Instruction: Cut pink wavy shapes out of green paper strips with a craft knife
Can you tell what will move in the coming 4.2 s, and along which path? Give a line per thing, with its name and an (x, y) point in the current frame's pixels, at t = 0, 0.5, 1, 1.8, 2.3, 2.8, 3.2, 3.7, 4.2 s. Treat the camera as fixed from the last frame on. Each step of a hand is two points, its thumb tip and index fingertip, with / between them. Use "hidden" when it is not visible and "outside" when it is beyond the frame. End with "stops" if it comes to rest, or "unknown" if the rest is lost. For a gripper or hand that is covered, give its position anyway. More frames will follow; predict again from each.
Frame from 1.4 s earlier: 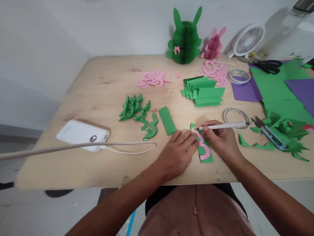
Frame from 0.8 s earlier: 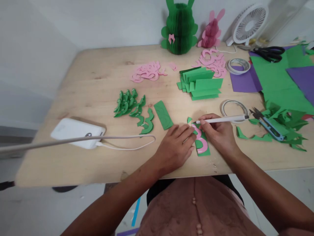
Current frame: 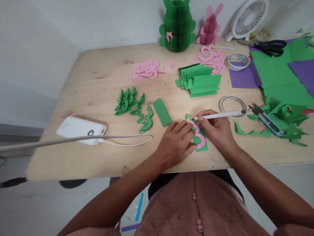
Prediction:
white pen-style craft knife: (218, 115) (218, 115) (221, 118) (209, 150) (208, 150) stops
left hand: (198, 145)/(195, 135) (198, 145)/(195, 135) (197, 145)/(195, 135) (198, 145)/(196, 134) (193, 140)/(195, 134) (193, 139)/(195, 134) (193, 140)/(195, 133) (194, 142)/(195, 134) (195, 143)/(195, 134)
right hand: (198, 118)/(198, 117) (198, 117)/(197, 117) (200, 115)/(198, 114) (207, 142)/(199, 135) (206, 141)/(200, 135) (205, 141)/(199, 136) (201, 143)/(199, 136) stops

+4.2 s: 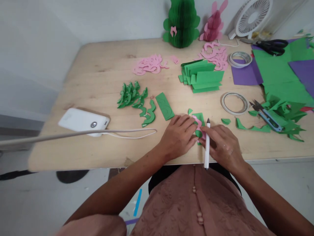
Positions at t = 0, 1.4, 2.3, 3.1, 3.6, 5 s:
white pen-style craft knife: (208, 144) (209, 144) (209, 144) (208, 144) (209, 144) (228, 141)
right hand: (202, 137)/(200, 129) (206, 136)/(202, 129) (204, 136)/(201, 130) (203, 137)/(201, 130) (209, 136)/(202, 130) (211, 129)/(206, 123)

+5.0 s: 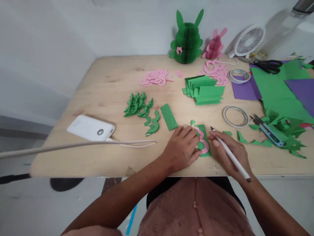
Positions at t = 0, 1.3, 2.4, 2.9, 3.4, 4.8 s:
white pen-style craft knife: (231, 154) (218, 130) (219, 121) (219, 121) (218, 124) (217, 125)
right hand: (214, 141)/(209, 135) (200, 125)/(197, 123) (201, 122)/(201, 124) stops

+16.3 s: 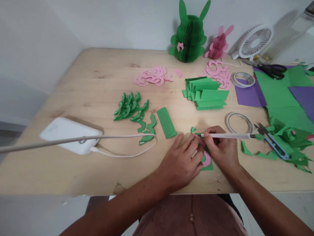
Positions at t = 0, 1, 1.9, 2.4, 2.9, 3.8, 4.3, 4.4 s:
white pen-style craft knife: (226, 136) (228, 136) (229, 135) (229, 136) (228, 136) (231, 144) stops

